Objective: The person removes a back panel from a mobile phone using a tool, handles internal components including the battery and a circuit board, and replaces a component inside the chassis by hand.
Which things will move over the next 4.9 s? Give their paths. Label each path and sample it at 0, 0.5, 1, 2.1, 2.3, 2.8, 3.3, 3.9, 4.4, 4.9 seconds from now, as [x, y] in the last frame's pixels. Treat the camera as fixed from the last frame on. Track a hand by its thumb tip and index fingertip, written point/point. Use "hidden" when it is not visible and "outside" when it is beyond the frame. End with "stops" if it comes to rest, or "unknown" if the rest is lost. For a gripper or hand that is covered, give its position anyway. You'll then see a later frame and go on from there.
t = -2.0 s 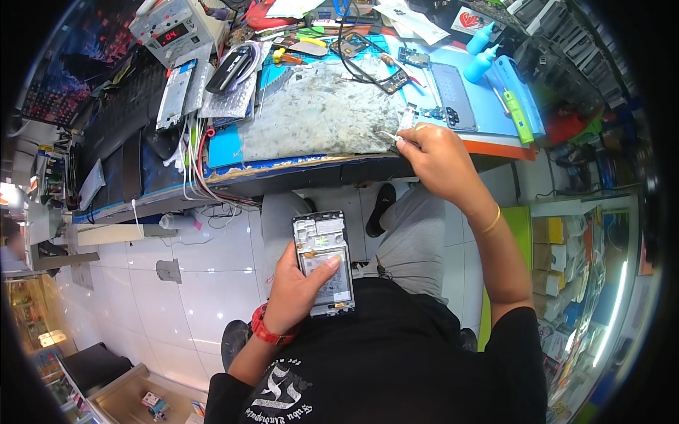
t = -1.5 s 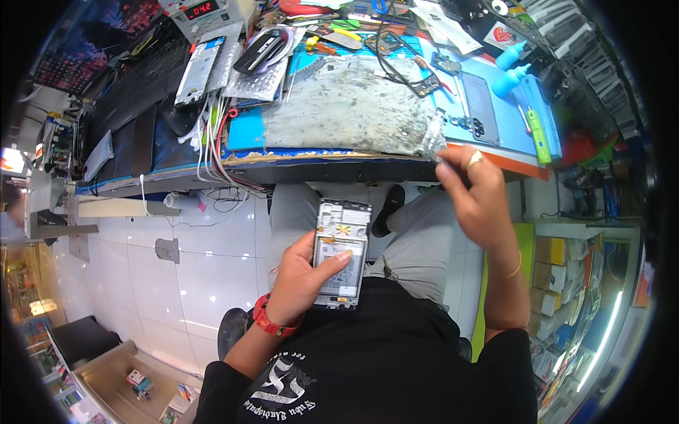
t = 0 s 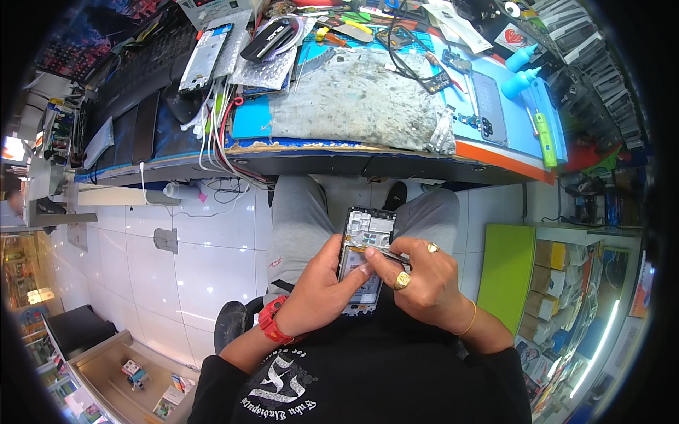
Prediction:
gray phone chassis: [365, 260] [365, 259] [367, 260] [344, 228] [320, 223] [292, 227] stops
phone battery: [361, 278] [360, 278] [363, 278] [331, 227] [306, 216] [284, 217] stops
orange pry tool with yellow cap: [331, 38] [331, 38] [331, 38] [331, 38] [331, 38] [331, 38] [326, 34] [354, 212] [372, 252] [374, 251]
metal tweezers: [388, 254] [379, 251] [377, 249] [437, 233] hidden hidden hidden [531, 119] stops
left hand: [371, 267]/[370, 243] [369, 266]/[368, 241] [370, 268]/[371, 242] [307, 260]/[325, 213] [299, 220]/[309, 198] [274, 221]/[284, 207] [276, 231]/[291, 230] [283, 233]/[294, 221] [290, 228]/[291, 212] [288, 230]/[288, 213]
right hand: [391, 264]/[372, 250] [391, 264]/[369, 249] [390, 264]/[369, 253] [402, 230]/[396, 241] [435, 202]/[433, 193] [508, 116]/[512, 106] [339, 38]/[338, 37] [347, 224]/[358, 198] [374, 257]/[384, 243] [376, 258]/[386, 242]

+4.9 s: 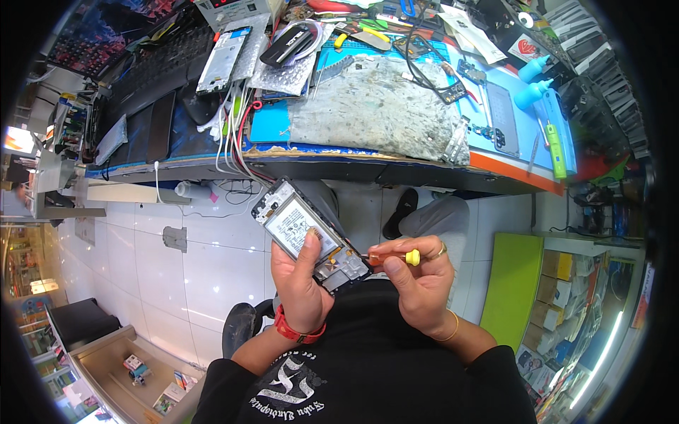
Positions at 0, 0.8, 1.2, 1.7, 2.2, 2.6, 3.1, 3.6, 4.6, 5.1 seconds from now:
gray phone chassis: [311, 236] [313, 239] [311, 242] [317, 244] [321, 242] [324, 242] [326, 242] [330, 238] [281, 156] [318, 213]
phone battery: [300, 227] [303, 236] [301, 240] [310, 241] [313, 239] [316, 238] [321, 238] [323, 234] [271, 143] [314, 204]
orange pry tool with yellow cap: [389, 259] [388, 273] [384, 277] [390, 265] [389, 260] [390, 256] [392, 255] [391, 246] [425, 113] [539, 123]
left hand: [304, 235]/[304, 218] [309, 251]/[310, 229] [312, 254]/[308, 228] [316, 254]/[316, 233] [319, 252]/[317, 227] [323, 252]/[318, 225] [328, 251]/[325, 226] [324, 241]/[328, 225] [274, 147]/[274, 130] [308, 210]/[313, 187]
right hand: [390, 265]/[400, 250] [380, 283]/[398, 263] [378, 283]/[394, 269] [389, 269]/[397, 257] [391, 261]/[396, 248] [393, 252]/[396, 245] [397, 252]/[397, 246] [401, 237]/[396, 239] [430, 103]/[429, 103] [533, 122]/[543, 122]

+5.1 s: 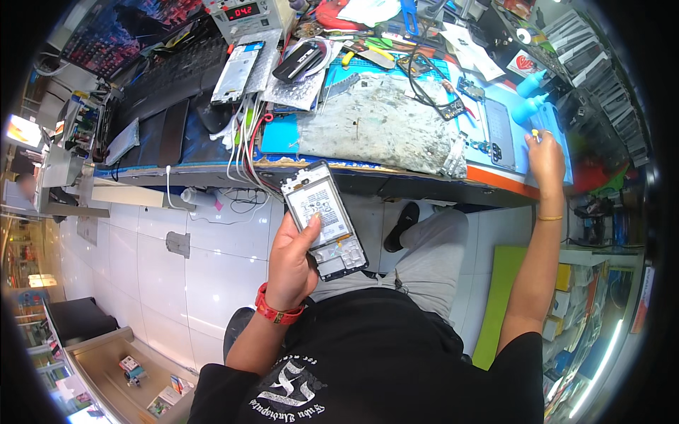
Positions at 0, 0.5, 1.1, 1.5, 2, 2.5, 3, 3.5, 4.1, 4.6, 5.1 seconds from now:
gray phone chassis: [324, 220] [341, 242] [360, 256] [373, 261] [373, 260] [372, 259] [358, 253] [359, 258] [364, 259] [377, 268] [376, 270]
phone battery: [320, 212] [340, 235] [360, 254] [373, 260] [373, 259] [372, 258] [357, 251] [358, 257] [364, 257] [376, 267] [377, 269]
orange pry tool with yellow cap: [536, 136] [527, 134] [529, 141] [532, 148] [532, 148] [532, 148] [532, 148] [532, 148] [541, 137] [427, 236] [417, 256]
blue squeeze bottle: [527, 109] [527, 109] [535, 107] [434, 231] [435, 233] [434, 232] [474, 206] [530, 106] stops
left hand: [314, 217]/[320, 196] [338, 239]/[341, 220] [364, 259]/[367, 237] [377, 264]/[381, 242] [377, 264]/[380, 243] [377, 264]/[381, 242] [359, 257]/[362, 236] [359, 263]/[361, 239] [366, 262]/[370, 239] [379, 267]/[384, 247] [382, 268]/[383, 252]
right hand: [530, 135]/[540, 135] [528, 135]/[532, 135] [520, 108]/[538, 93] [447, 242]/[435, 218] [452, 245]/[440, 220] [450, 246]/[440, 221] [458, 227]/[463, 191] [514, 100]/[533, 97] [538, 133]/[543, 129] [427, 238]/[430, 232] [411, 260]/[420, 250]

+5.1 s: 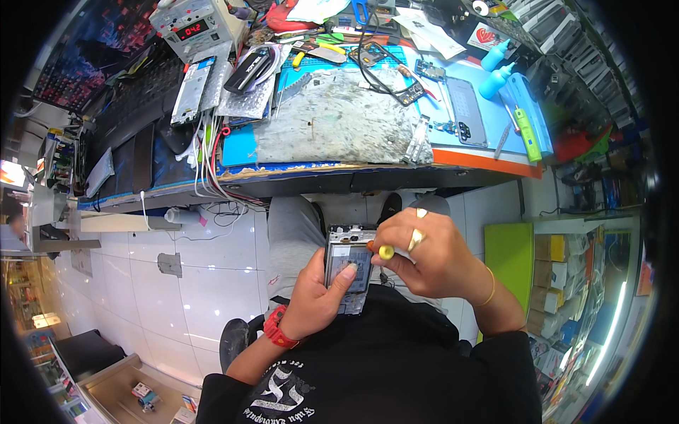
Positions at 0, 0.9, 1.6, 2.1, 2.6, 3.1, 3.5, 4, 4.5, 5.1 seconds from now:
gray phone chassis: [348, 269] [355, 285] [354, 296] [351, 293] [346, 285] [348, 288] [336, 266] [300, 254] [230, 253] [226, 250]
phone battery: [349, 268] [355, 287] [354, 299] [352, 295] [346, 286] [349, 293] [398, 221] [384, 195] [306, 131] [298, 133]
orange pry tool with yellow cap: [382, 252] [391, 248] [389, 264] [382, 259] [405, 221] [380, 273] [441, 220] [412, 212] [329, 131] [346, 189]
left hand: [353, 267]/[353, 250] [361, 289]/[356, 271] [360, 302]/[355, 286] [331, 277]/[375, 278] [325, 270]/[370, 268] [328, 269]/[368, 277] [309, 241]/[354, 239] [279, 239]/[307, 224] [213, 244]/[225, 231] [205, 245]/[217, 228]
right hand: [378, 256]/[385, 245] [391, 250]/[392, 243] [391, 263]/[391, 262] [383, 254]/[381, 255] [405, 218]/[400, 215] [365, 288]/[376, 280] [425, 213]/[424, 210] [407, 200]/[406, 198] [320, 127]/[326, 129] [311, 125]/[325, 115]

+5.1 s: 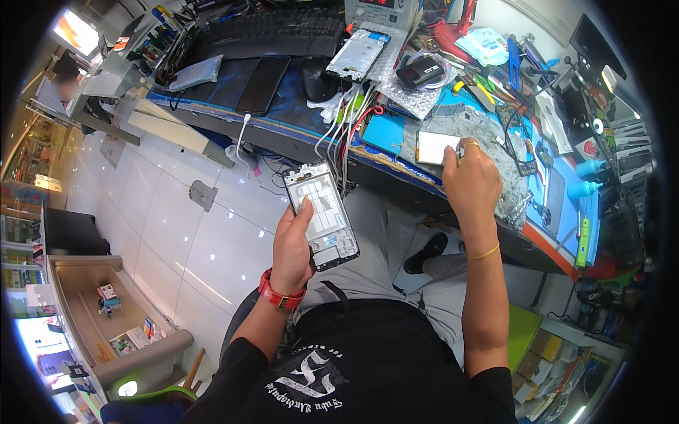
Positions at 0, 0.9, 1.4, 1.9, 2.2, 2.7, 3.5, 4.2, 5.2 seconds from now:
gray phone chassis: [323, 216] [397, 240] [533, 207] [280, 146] [149, 40] [178, 42] hidden hidden hidden
orange pry tool with yellow cap: [465, 213] [436, 283] [551, 265] [406, 240] [449, 263] [441, 284] [575, 219] [567, 213] [566, 219]
left hand: [306, 201]/[322, 190] [383, 228]/[397, 222] [372, 261]/[371, 244] [278, 157]/[273, 141] [141, 58]/[137, 56] [174, 51]/[168, 50] [205, 97]/[198, 80] [349, 183]/[341, 163] [355, 58]/[331, 61]
right hand: [453, 149]/[465, 147] [424, 273]/[419, 269] [540, 247]/[532, 250] [382, 226]/[381, 215] [432, 250]/[432, 245] [426, 274]/[429, 269] [574, 221]/[579, 211] [569, 215]/[571, 214] [443, 183]/[453, 155]

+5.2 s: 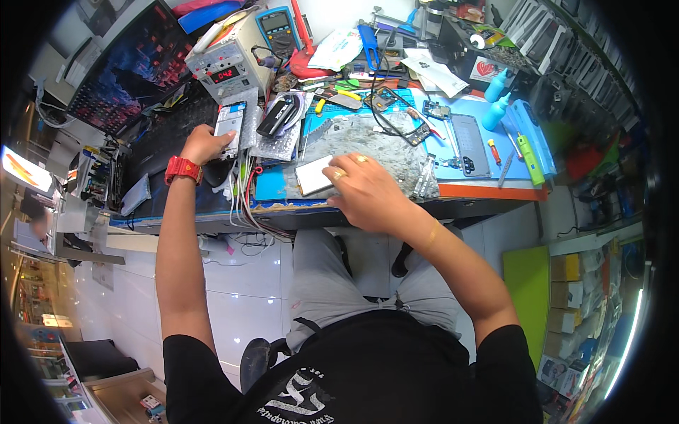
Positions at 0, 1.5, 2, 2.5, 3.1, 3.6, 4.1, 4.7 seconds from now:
phone battery: [317, 175] [362, 267] [361, 269] [360, 267] [356, 266] [352, 265] [354, 270] [360, 289]
phone frame with blue patch: [228, 127] [357, 257] [357, 258] [355, 258] [352, 258] [347, 255] [350, 259] [359, 278]
left hand: [233, 134]/[220, 145] [339, 260]/[356, 254] [341, 261]/[356, 252] [342, 261]/[355, 248] [343, 261]/[352, 250] [345, 259]/[350, 244] [343, 264]/[351, 252] [359, 278]/[361, 262]
right hand: [337, 200]/[330, 173] [374, 265]/[374, 259] [372, 266]/[376, 255] [370, 263]/[374, 254] [367, 263]/[371, 253] [379, 291]/[373, 282] [383, 298]/[374, 295] [402, 264]/[406, 257]

